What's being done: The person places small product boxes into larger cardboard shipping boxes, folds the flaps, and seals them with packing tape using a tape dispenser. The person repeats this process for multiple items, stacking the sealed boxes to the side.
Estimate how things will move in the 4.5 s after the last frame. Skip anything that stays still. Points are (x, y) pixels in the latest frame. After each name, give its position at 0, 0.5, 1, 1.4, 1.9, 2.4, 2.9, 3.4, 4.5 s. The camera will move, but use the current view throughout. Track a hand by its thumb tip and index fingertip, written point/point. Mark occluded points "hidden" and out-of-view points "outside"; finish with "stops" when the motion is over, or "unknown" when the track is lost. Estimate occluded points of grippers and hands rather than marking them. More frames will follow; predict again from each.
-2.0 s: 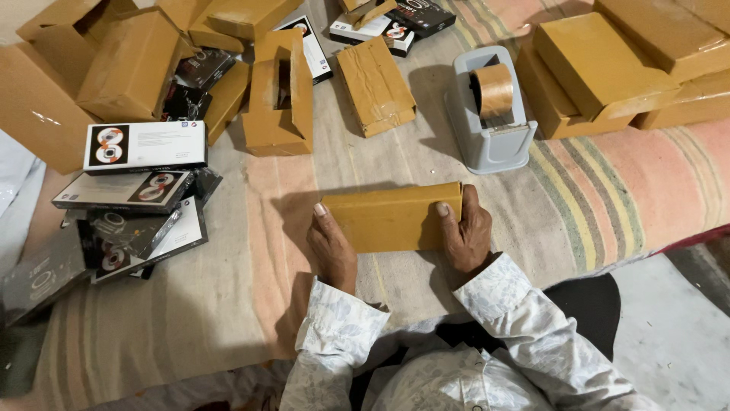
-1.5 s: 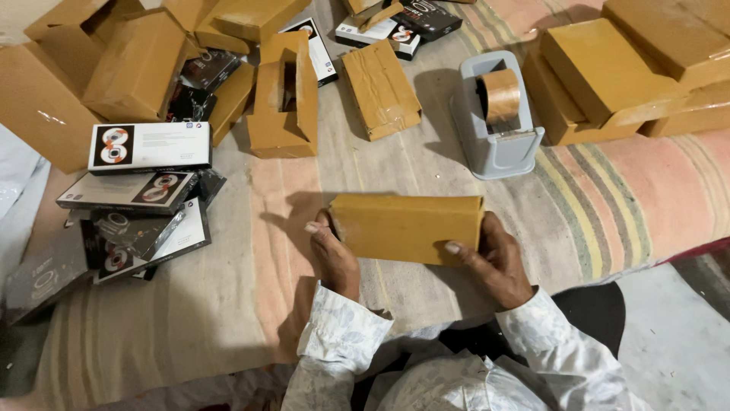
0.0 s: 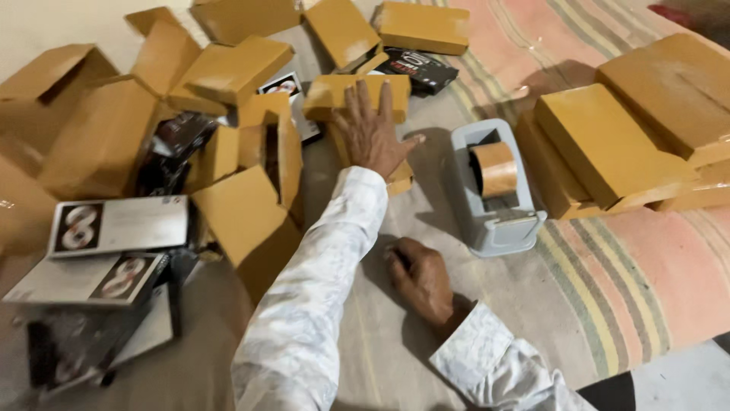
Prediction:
closed brown cardboard box: (356, 97) (458, 50) (594, 154) stops
brown cardboard box with loose end flap: (251, 228) (251, 228) (251, 228) (251, 228) (274, 273) (423, 293) (412, 300) (453, 336) (453, 336)
open-ended brown cardboard box: hidden hidden (172, 380) (172, 380) (172, 380) (172, 380) (260, 342) (377, 236) (413, 234)
stack of white and black smartwatch boxes: (89, 291) (89, 291) (89, 291) (89, 291) (89, 291) (89, 291) (89, 291) (89, 291) (87, 316)
left hand: (413, 139)/(379, 86) (448, 95)/(461, 59) (547, 215)/(571, 169) (309, 274)/(218, 254) (336, 281)/(243, 261) (383, 326)/(338, 288) (290, 357)/(224, 270) (359, 252)/(368, 198) (176, 330)/(91, 305)
right hand: (392, 258)/(389, 253) (390, 256)/(387, 250) (389, 262)/(383, 257) (393, 268)/(387, 264) (404, 286)/(399, 282) (415, 310)/(430, 282) (396, 311)/(414, 271) (447, 283)/(454, 265) (420, 303)/(414, 288)

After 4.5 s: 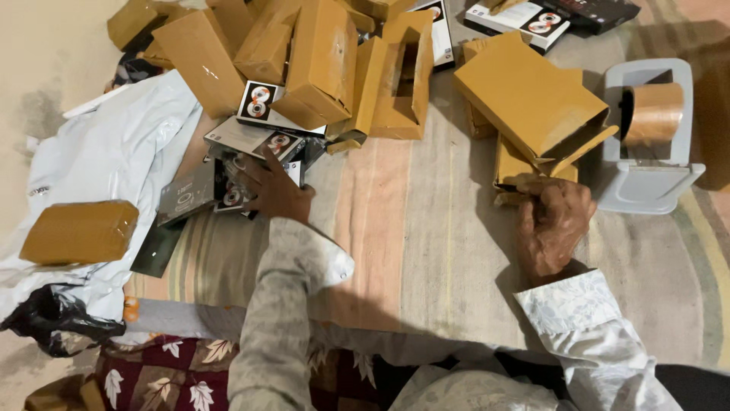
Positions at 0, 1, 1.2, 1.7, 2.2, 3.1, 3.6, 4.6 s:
stack of white and black smartwatch boxes: (258, 158) (368, 177) (369, 172) (477, 156) stops
white smartwatch box: hidden hidden (211, 233) (211, 233) (342, 188) (469, 149) (469, 149) (570, 229)
pair of black Ultra smartwatch boxes: hidden hidden hidden (236, 226) (236, 226) (233, 198) (331, 172) (350, 174)
left hand: (308, 190)/(262, 150) (396, 181)/(373, 163) (351, 171)/(301, 171) (389, 200)/(350, 183) (353, 187)/(301, 186) (219, 202)/(202, 248) (315, 179)/(315, 177) (577, 253)/(598, 171)
right hand: (526, 203)/(525, 186) (539, 208)/(537, 193) (535, 207)/(534, 193) (534, 212)/(529, 200) (539, 212)/(531, 202) (539, 206)/(533, 199) (537, 209)/(532, 200) (561, 226)/(562, 210)

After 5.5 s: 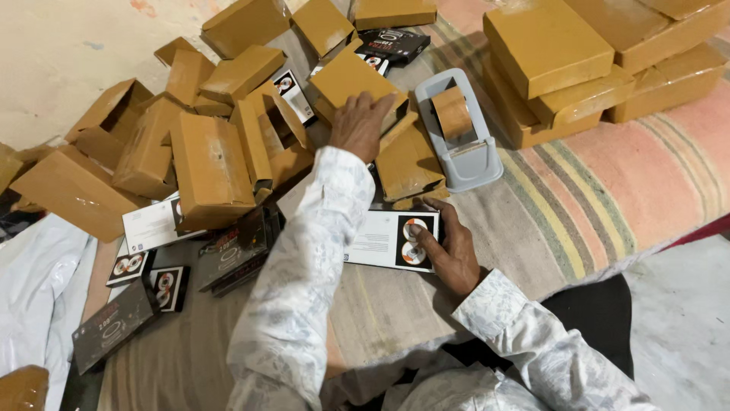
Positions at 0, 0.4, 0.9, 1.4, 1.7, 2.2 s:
open-ended brown cardboard box: (357, 90) (357, 84) (326, 130) (292, 316) (311, 332) (339, 334)
white smartwatch box: (389, 240) (387, 234) (379, 237) (320, 263) stops
left hand: (362, 135)/(388, 99) (378, 131)/(396, 88) (338, 97)/(349, 95) (340, 255)/(322, 250) (348, 283)/(352, 263) (331, 302)/(336, 281)
right hand: (416, 229)/(424, 204) (412, 233)/(414, 210) (418, 226)/(429, 201) (395, 266)/(418, 215) (412, 235)/(414, 233) (450, 231)/(411, 227)

